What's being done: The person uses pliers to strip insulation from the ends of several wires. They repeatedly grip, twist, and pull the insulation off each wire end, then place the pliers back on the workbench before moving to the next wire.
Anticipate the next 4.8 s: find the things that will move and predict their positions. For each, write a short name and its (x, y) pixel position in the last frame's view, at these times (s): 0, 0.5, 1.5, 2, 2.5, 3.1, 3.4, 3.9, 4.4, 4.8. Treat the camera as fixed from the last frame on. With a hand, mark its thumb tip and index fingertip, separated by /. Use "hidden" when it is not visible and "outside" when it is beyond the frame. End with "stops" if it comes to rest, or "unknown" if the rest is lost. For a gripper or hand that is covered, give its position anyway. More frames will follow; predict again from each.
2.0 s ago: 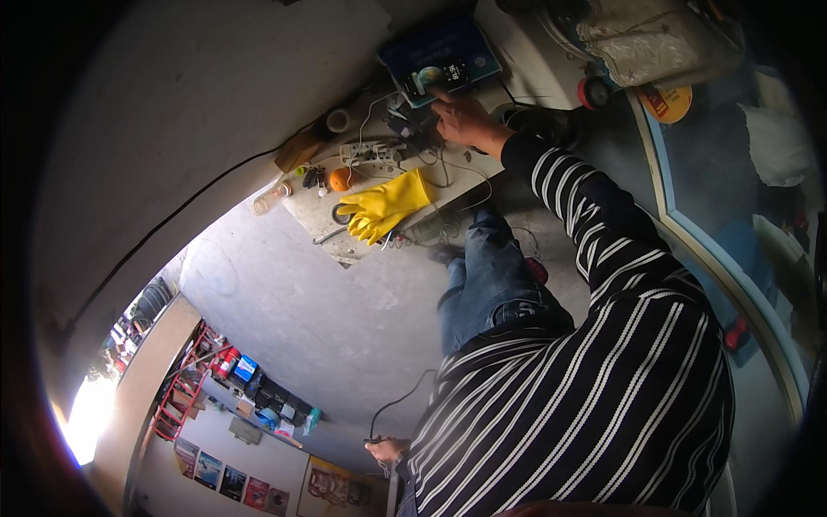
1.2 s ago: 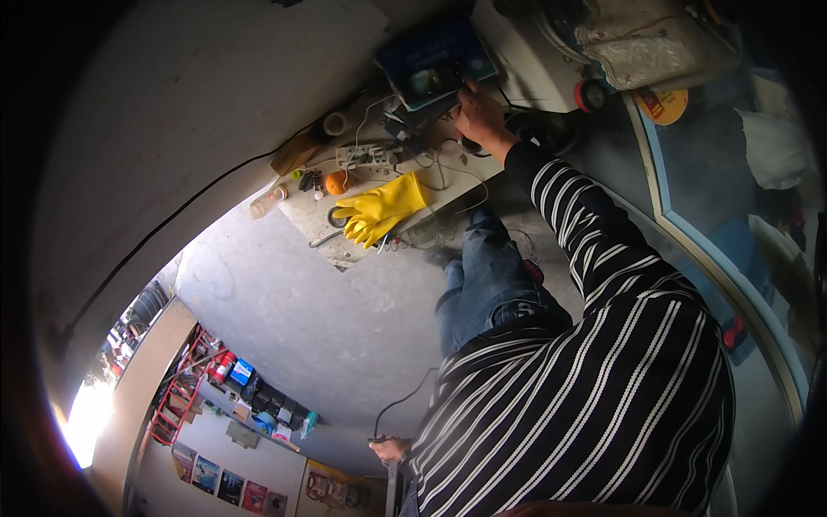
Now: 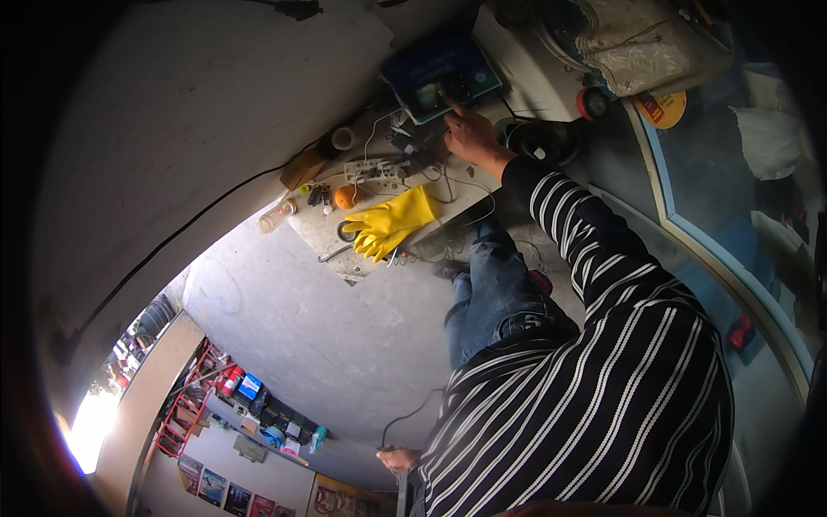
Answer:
right hand: (448, 133)/(449, 124) (434, 134)/(433, 125) (435, 135)/(425, 113) (449, 124)/(448, 114) (449, 124)/(446, 110) (444, 152)/(442, 141) (441, 145)/(442, 139) stops

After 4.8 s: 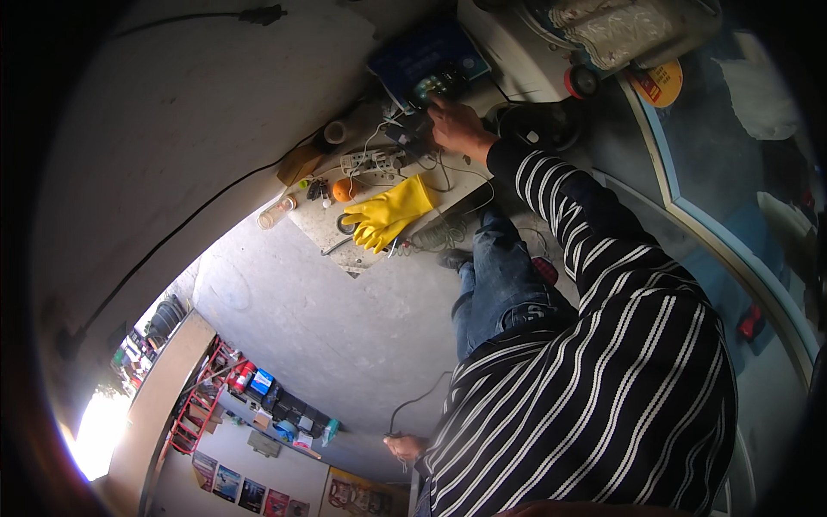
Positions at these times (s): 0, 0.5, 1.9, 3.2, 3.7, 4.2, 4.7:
dark multi-core cable with frayed wire ends: (408, 402) (407, 404) (397, 404) (387, 387) (384, 385) (383, 379) (357, 363)
long-nose pliers: hidden hidden hidden (386, 429) (386, 425) (388, 426) (370, 422)
left hand: (383, 439)/(397, 434) (382, 443)/(398, 436) (377, 435)/(374, 438) (361, 431)/(376, 426) (359, 428)/(374, 424) (357, 428)/(374, 424) (365, 402)/(372, 398)
right hand: (433, 127)/(436, 123) (435, 127)/(434, 118) (448, 94)/(447, 83) (456, 106)/(454, 96) (455, 113)/(457, 105) (458, 111)/(462, 103) (356, 271)/(339, 264)

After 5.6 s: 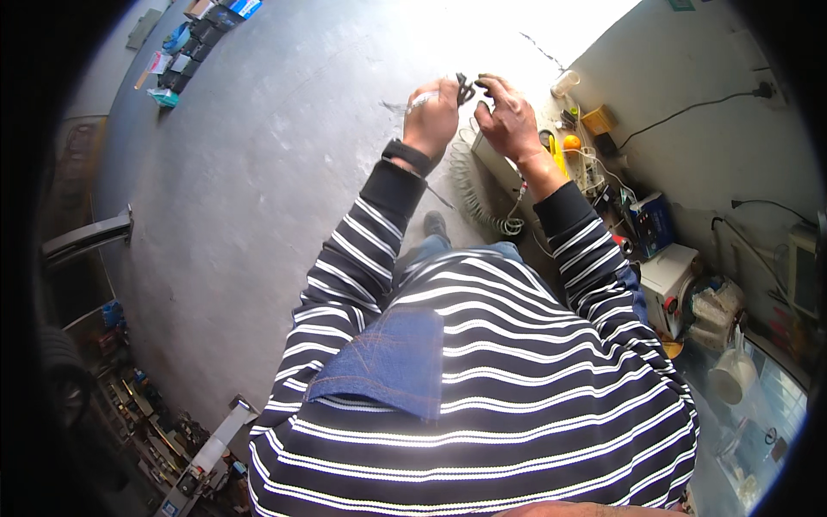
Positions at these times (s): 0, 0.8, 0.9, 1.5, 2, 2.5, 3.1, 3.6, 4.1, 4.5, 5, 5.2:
dark multi-core cable with frayed wire ends: (467, 90) (459, 96) (461, 95) (449, 121) (470, 141) (479, 143) (486, 140) (485, 139) (487, 142) stops
long-nose pliers: (460, 88) (426, 124) (429, 125) (408, 146) (432, 164) (444, 166) (452, 158) (450, 158) (454, 161) stops
left hand: (451, 79)/(459, 95) (417, 80)/(431, 103) (419, 79)/(432, 103) (406, 97)/(414, 120) (435, 113)/(434, 140) (448, 115)/(445, 142) (458, 107)/(453, 135) (456, 109)/(452, 135) (462, 110)/(455, 136) (466, 110)/(458, 136) stops
right hand: (484, 102)/(480, 82) (465, 126)/(463, 109) (466, 125)/(464, 109) (598, 209)/(601, 203) (620, 224)/(622, 221) (616, 225)/(619, 222) (614, 224)/(617, 223) (614, 223)/(616, 222) (620, 232)/(623, 230) stops

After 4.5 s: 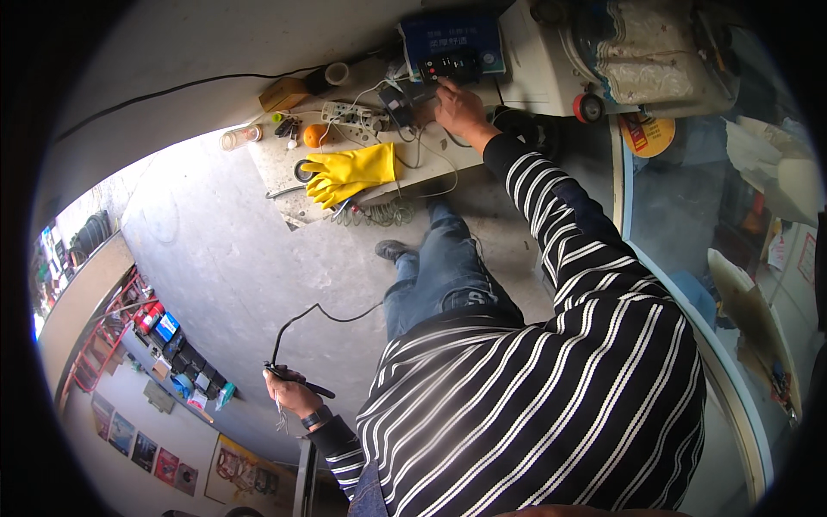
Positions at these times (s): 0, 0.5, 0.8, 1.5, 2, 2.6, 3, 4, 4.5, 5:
dark multi-core cable with frayed wire ends: (288, 324) (288, 326) (286, 324) (286, 322) (284, 321) (285, 321) (286, 320) (286, 318) (278, 325) (264, 354)
right hand: (439, 104)/(439, 94) (451, 96)/(454, 86) (446, 96)/(448, 87) (445, 96)/(448, 87) (454, 96)/(458, 88) (455, 99)/(458, 90) (456, 99)/(459, 91) (456, 102)/(459, 93) (405, 180)/(398, 172) (330, 367)/(313, 343)

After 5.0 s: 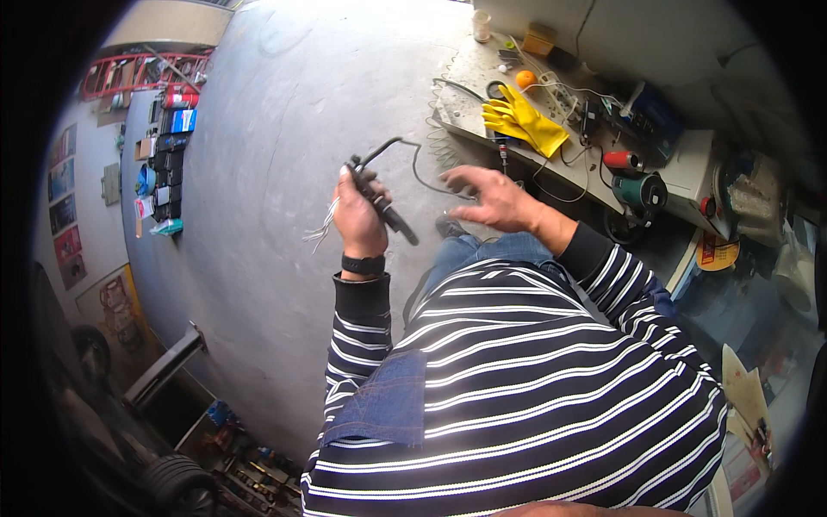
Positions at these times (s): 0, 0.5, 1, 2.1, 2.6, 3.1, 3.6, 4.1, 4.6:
dark multi-core cable with frayed wire ends: (392, 141) (361, 165) (378, 210) (445, 245) (420, 258) (401, 239) (346, 240) (354, 246) (367, 247)
long-nose pliers: (380, 203) (394, 209) (430, 212) (478, 229) (445, 246) (424, 288) (407, 300) (412, 305) (423, 252)
left hand: (339, 170)/(369, 174) (314, 198)/(346, 194) (332, 246)/(363, 231) (403, 262)/(428, 268) (384, 260)/(407, 262) (353, 272)/(380, 263) (343, 293)/(367, 271) (357, 298)/(374, 276) (350, 297)/(372, 278)
right hand: (453, 212)/(449, 181) (404, 242)/(412, 228) (458, 241)/(453, 227) (500, 237)/(496, 230) (469, 265)/(478, 254) (444, 272)/(460, 298) (424, 275)/(446, 311) (428, 281)/(448, 313) (440, 272)/(449, 260)

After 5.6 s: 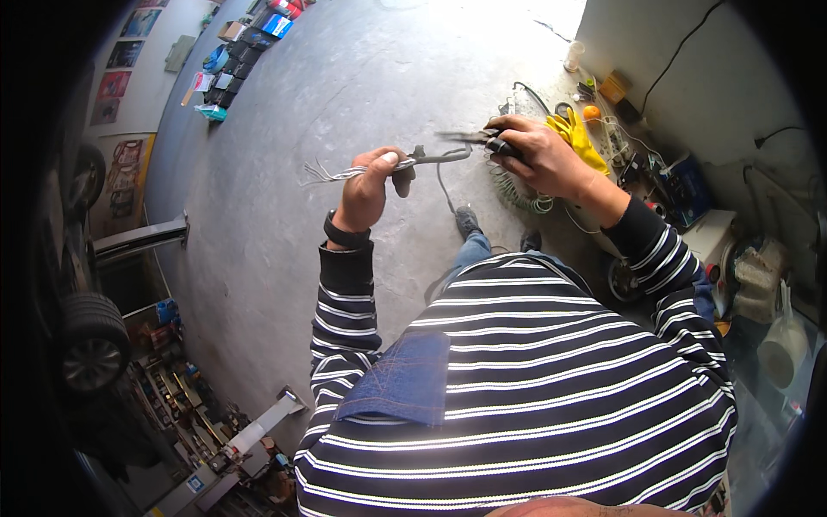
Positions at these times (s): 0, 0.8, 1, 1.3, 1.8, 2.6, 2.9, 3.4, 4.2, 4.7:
dark multi-core cable with frayed wire ends: (446, 156) (435, 115) (413, 127) (384, 114) (392, 118) (399, 126) (396, 131) (387, 131) (374, 131) (378, 150)
long-nose pliers: (485, 138) (462, 116) (474, 105) (442, 124) (434, 133) (438, 148) (435, 148) (434, 133) (422, 160) (410, 170)
left hand: (391, 155)/(409, 174) (432, 123)/(446, 115) (397, 117)/(414, 113) (382, 123)/(398, 123) (400, 130)/(405, 128) (409, 137)/(412, 138) (405, 141)/(410, 143) (398, 141)/(400, 142) (375, 145)/(382, 131) (307, 129)/(333, 127)
right hand: (495, 159)/(496, 149) (453, 140)/(448, 130) (463, 131)/(461, 127) (455, 149)/(455, 140) (446, 160)/(445, 149) (447, 173)/(448, 172) (445, 172)/(449, 170) (444, 153)/(454, 148) (443, 155)/(441, 187) (415, 179)/(424, 206)

